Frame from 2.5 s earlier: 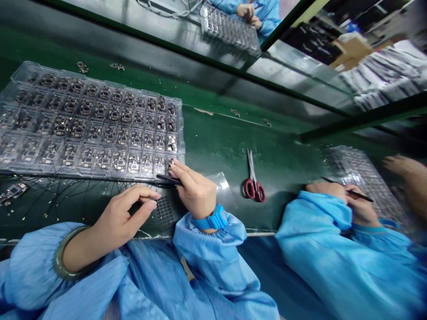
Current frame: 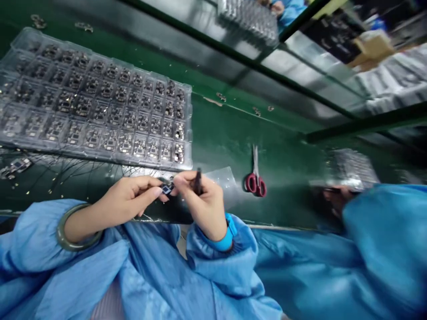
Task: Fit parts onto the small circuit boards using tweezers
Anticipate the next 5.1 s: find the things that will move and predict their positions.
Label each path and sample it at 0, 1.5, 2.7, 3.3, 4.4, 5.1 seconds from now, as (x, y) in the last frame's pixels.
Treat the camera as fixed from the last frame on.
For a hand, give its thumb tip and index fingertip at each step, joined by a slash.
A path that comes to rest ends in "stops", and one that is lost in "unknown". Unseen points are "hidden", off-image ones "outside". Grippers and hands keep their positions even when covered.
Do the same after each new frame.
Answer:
black tweezers: (198, 181) (208, 186) (209, 185) (200, 195) (211, 204) (204, 204)
small circuit board: (168, 188) (170, 222) (168, 219) (166, 216) (168, 209) (167, 206)
left hand: (160, 189)/(164, 196) (162, 211)/(158, 219) (161, 211)/(158, 217) (161, 208)/(159, 214) (160, 202)/(159, 206) (163, 199)/(160, 203)
right hand: (175, 178)/(173, 184) (187, 183)/(192, 182) (192, 179)/(195, 184) (177, 192)/(185, 196) (193, 193)/(197, 199) (183, 193)/(189, 197)

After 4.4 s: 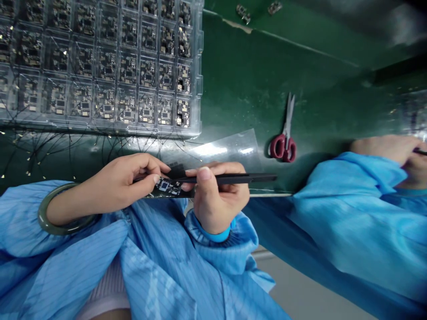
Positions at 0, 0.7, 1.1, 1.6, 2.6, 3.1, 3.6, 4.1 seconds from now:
black tweezers: (225, 180) (215, 179) (219, 203) (200, 180) (206, 219) (222, 185) (169, 93) (94, 36)
small circuit board: (168, 187) (166, 183) (165, 181) (167, 174) (170, 183) (167, 172) hidden hidden
left hand: (159, 177)/(159, 182) (162, 174)/(160, 179) (161, 174)/(158, 178) (158, 167)/(158, 173) (157, 180)/(166, 171) (153, 169)/(160, 163) (143, 151)/(147, 127) (156, 167)/(162, 168)
right hand: (199, 166)/(206, 172) (186, 166)/(195, 171) (171, 182)/(183, 185) (178, 168)/(176, 170) (173, 187)/(173, 184) (178, 172)/(176, 173) (169, 86)/(161, 79) (98, 26)/(94, 28)

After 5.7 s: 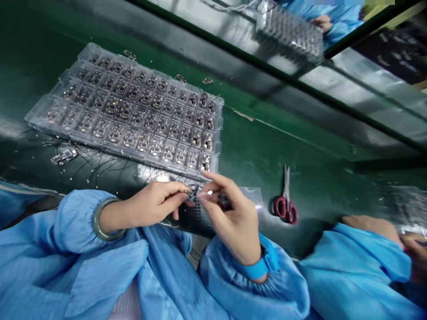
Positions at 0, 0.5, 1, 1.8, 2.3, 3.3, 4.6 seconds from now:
black tweezers: (223, 201) (231, 203) (236, 205) (277, 219) (238, 204) (234, 203) (239, 209)
small circuit board: (194, 192) (195, 195) (197, 192) (199, 206) (194, 228) (194, 229) (190, 223)
clear plastic sheet with black pads: (228, 203) (228, 203) (228, 203) (228, 203) (233, 208) (233, 206) (235, 212)
left hand: (187, 195)/(192, 200) (186, 191)/(189, 196) (185, 190)/(189, 189) (184, 198)/(181, 202) (186, 219)/(183, 223) (186, 219)/(182, 225) (187, 211)/(182, 216)
right hand: (200, 190)/(199, 177) (205, 183)/(202, 187) (211, 183)/(205, 187) (294, 213)/(253, 203) (220, 193)/(221, 195) (216, 191)/(218, 194) (222, 203)/(222, 201)

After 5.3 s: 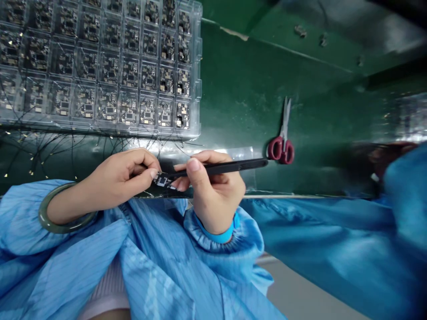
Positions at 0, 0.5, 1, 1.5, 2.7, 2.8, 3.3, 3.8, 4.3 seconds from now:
black tweezers: (217, 168) (215, 166) (215, 177) (197, 173) (203, 212) (202, 210) (213, 47) (150, 66) (147, 71)
small circuit board: (167, 182) (165, 180) (164, 177) (164, 167) (167, 185) (161, 184) hidden hidden hidden
left hand: (158, 172)/(156, 176) (157, 174)/(156, 178) (157, 172)/(155, 177) (152, 160)/(154, 165) (152, 177)/(158, 183) (149, 173)/(156, 181) (154, 166)/(146, 116) (158, 174)/(166, 151) (156, 173)/(169, 156)
right hand: (191, 161)/(195, 158) (187, 158)/(194, 154) (176, 168)/(186, 159) (177, 164)/(176, 164) (169, 194)/(168, 185) (171, 191)/(167, 187) (215, 5)/(206, 2) (150, 61)/(149, 62) (143, 75)/(147, 59)

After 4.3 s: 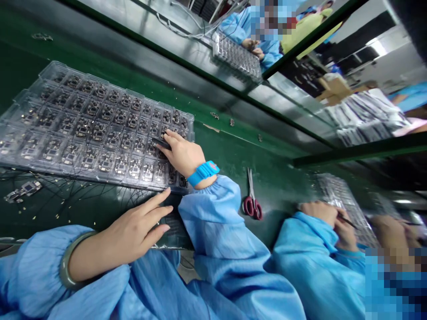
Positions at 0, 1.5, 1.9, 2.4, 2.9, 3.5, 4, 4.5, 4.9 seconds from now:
black tweezers: (161, 143) (157, 141) (169, 232) (194, 183) (194, 184) (246, 217) (238, 219) (211, 214) (211, 212)
small circuit board: hidden hidden (160, 194) (164, 194) (163, 190) (165, 188) (185, 238) (180, 245) (179, 243)
clear plastic sheet with black pads: (193, 233) (193, 233) (193, 233) (193, 233) (193, 233) (206, 217) (202, 214) (207, 214) (206, 212)
left hand: (166, 224)/(174, 208) (144, 184)/(156, 179) (161, 196)/(171, 192) (157, 194)/(158, 197) (153, 193)/(153, 197) (150, 198)/(149, 202) (170, 233)/(169, 237) (170, 241)/(171, 248) (169, 239)/(169, 247)
right hand: (160, 146)/(162, 136) (160, 136)/(153, 135) (169, 211)/(160, 199) (166, 184)/(168, 185) (166, 181)/(169, 183) (224, 219)/(226, 216) (227, 209)/(214, 218) (191, 207)/(193, 207) (190, 206)/(192, 208)

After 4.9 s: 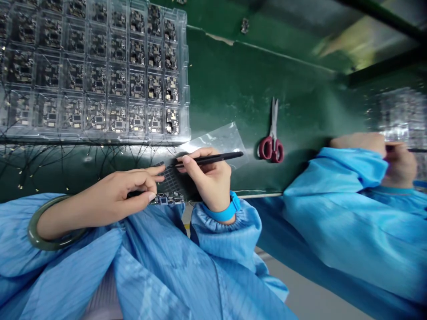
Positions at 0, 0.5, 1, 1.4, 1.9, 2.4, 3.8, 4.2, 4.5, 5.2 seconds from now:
black tweezers: (210, 159) (209, 159) (210, 170) (198, 163) (201, 167) (220, 162) (185, 235) (204, 216) (163, 227) (157, 227)
small circuit board: (167, 198) (167, 198) (165, 191) (162, 188) (160, 185) (164, 176) (157, 178) (153, 182) (141, 166) (142, 170)
left hand: (154, 195)/(156, 202) (155, 193)/(157, 202) (153, 188)/(152, 194) (151, 187)/(149, 193) (150, 185)/(149, 191) (148, 176)/(147, 182) (142, 180)/(151, 180) (141, 183)/(147, 181) (128, 173)/(133, 165) (130, 170)/(130, 169)
right hand: (181, 157)/(187, 158) (180, 157)/(186, 159) (182, 170)/(189, 169) (168, 170)/(175, 166) (167, 173)/(171, 168) (201, 159)/(188, 162) (165, 193)/(156, 186) (170, 189)/(159, 180) (157, 185)/(140, 179) (154, 187)/(142, 180)

